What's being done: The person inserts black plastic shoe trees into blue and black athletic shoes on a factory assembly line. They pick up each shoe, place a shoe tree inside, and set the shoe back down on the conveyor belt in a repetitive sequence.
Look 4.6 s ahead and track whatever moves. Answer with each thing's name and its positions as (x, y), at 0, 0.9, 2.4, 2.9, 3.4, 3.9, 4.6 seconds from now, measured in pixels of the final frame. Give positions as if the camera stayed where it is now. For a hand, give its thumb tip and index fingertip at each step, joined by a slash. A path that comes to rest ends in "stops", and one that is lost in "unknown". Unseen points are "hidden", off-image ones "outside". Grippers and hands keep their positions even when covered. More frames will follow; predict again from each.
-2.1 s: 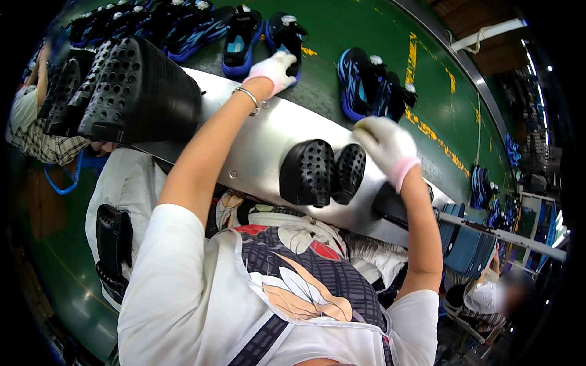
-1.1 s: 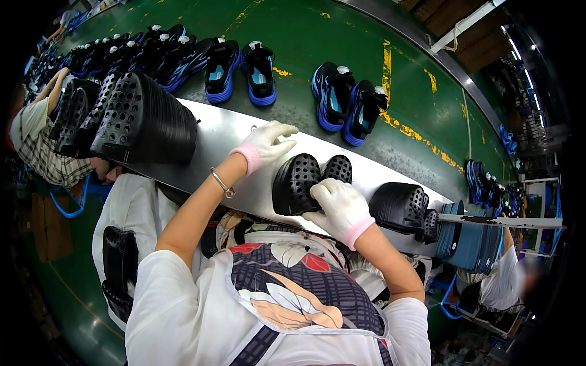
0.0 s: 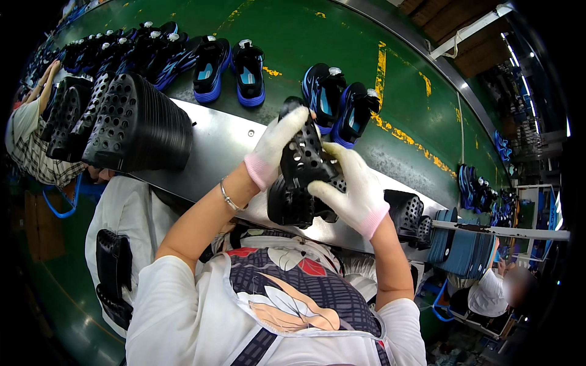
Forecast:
black perforated shoe tree: (305, 151) (329, 99) hidden hidden hidden hidden hidden
black perforated shoe tree: (334, 182) (334, 182) (334, 182) (325, 191) (317, 185) (326, 152) (316, 114)
blue and black athletic shoe: (321, 95) (313, 90) (278, 74) (271, 81) (253, 71) stops
left hand: (300, 111)/(316, 120) (328, 135)/(328, 118) (282, 119)/(276, 113) (280, 112)/(283, 90) (280, 130)/(288, 116) (293, 109)/(326, 133) (300, 119)/(306, 104)
right hand: (312, 190)/(326, 149) (341, 97)/(349, 99) (289, 103)/(290, 102) (323, 212)/(328, 200) (293, 210)/(305, 200) (312, 195)/(332, 179) (307, 157)/(326, 155)

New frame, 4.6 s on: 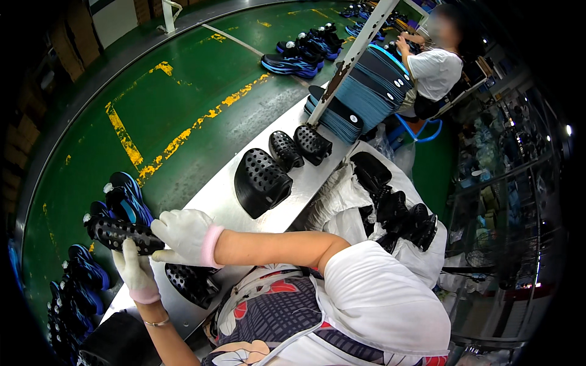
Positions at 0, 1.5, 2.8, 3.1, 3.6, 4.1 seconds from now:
blue and black athletic shoe: (129, 199) (125, 208) (114, 221) (111, 222) (119, 228) (114, 233)
left hand: (130, 242)/(124, 225) (155, 226)/(152, 219) (150, 239)/(149, 241) (150, 240)/(146, 236) (138, 244)/(128, 232) (128, 246)/(116, 238)
right hand: (159, 255)/(167, 233) (144, 225)/(158, 212) (119, 231)/(119, 229) (120, 233)/(117, 224) (224, 248)/(227, 244) (229, 252)/(232, 249)

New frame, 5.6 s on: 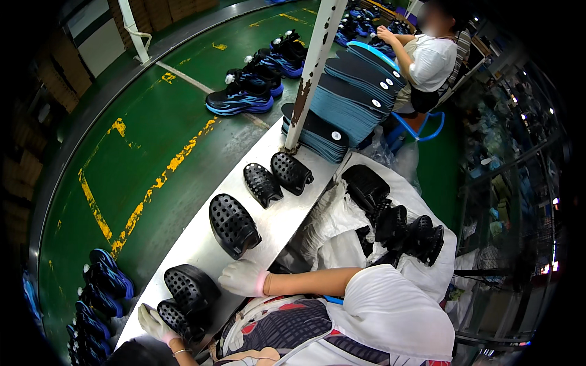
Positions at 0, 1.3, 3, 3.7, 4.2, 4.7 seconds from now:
right hand: (227, 285)/(231, 282) (225, 282)/(230, 279) (228, 276)/(232, 274) (228, 273)/(234, 270) stops

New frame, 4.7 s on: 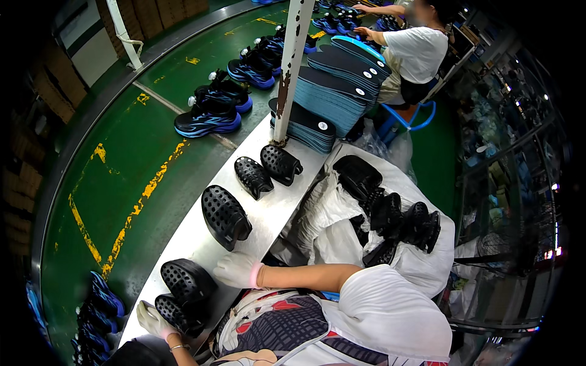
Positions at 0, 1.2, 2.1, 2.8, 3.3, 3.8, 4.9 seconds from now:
right hand: (221, 276)/(227, 273) (220, 282)/(222, 277) (219, 279)/(222, 275) (220, 277)/(223, 273) (220, 276)/(224, 273) (221, 274)/(223, 270) (165, 216)/(166, 207)

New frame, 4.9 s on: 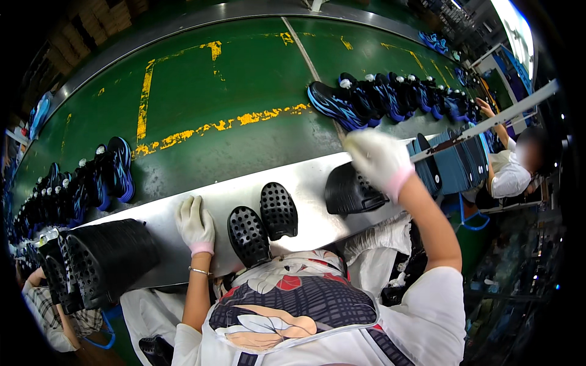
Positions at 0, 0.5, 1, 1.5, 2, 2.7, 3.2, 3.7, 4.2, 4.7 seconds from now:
black perforated shoe tree: (247, 235) (247, 235) (247, 235) (247, 235) (249, 229) (248, 230) (224, 198) (252, 130) hidden hidden
blue and black athletic shoe: (336, 105) (342, 110) (293, 104) (261, 121) (247, 124) (247, 124) (247, 124) (235, 125) (235, 118) (228, 119)
blue and black athletic shoe: (359, 101) (365, 99) (328, 107) (292, 118) (274, 116) stops
left hand: (203, 212)/(198, 199) (208, 212)/(203, 199) (212, 208)/(206, 196) (214, 203)/(210, 193) (226, 213)/(228, 205) (203, 197)/(207, 186) (195, 168)/(210, 161) (257, 160)/(251, 146) (257, 153)/(252, 149) (256, 153)/(247, 154)
right hand: (351, 151)/(352, 145) (363, 111)/(376, 100) (309, 102)/(322, 105) (278, 122)/(285, 117) (267, 258)/(264, 236) (268, 263)/(274, 237) (236, 224)/(239, 187) (271, 139)/(284, 133) (241, 127)/(247, 123) (236, 124)/(232, 118)

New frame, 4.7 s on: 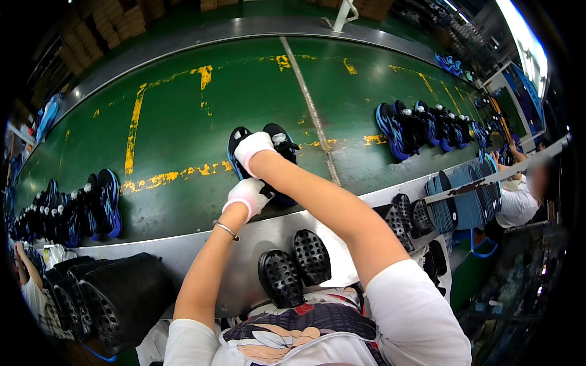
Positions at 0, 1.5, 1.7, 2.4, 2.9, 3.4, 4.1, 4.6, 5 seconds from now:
black perforated shoe tree: (311, 256) (315, 247) (316, 245) (320, 249) (320, 227) (289, 225) (282, 189) hidden hidden
blue and black athletic shoe: (243, 154) (233, 169) stops
blue and black athletic shoe: (281, 151) (268, 160) (263, 158) (260, 162) (276, 169) (276, 169) (255, 157) (233, 156) (232, 156)
left hand: (272, 193)/(263, 192) (279, 193)/(266, 185) (273, 188)/(261, 181) (271, 190)/(259, 188) (290, 188)/(295, 181) (282, 221)/(284, 198) (274, 202)/(265, 186) (255, 193)/(249, 189) (256, 198)/(249, 196)
right hand: (252, 162)/(248, 155) (305, 274)/(310, 255) (306, 273)/(311, 252) (312, 278)/(316, 259) (327, 263)/(342, 240) (299, 252)/(305, 225) (292, 200)/(307, 195) (235, 173)/(233, 166) (232, 176)/(230, 170)

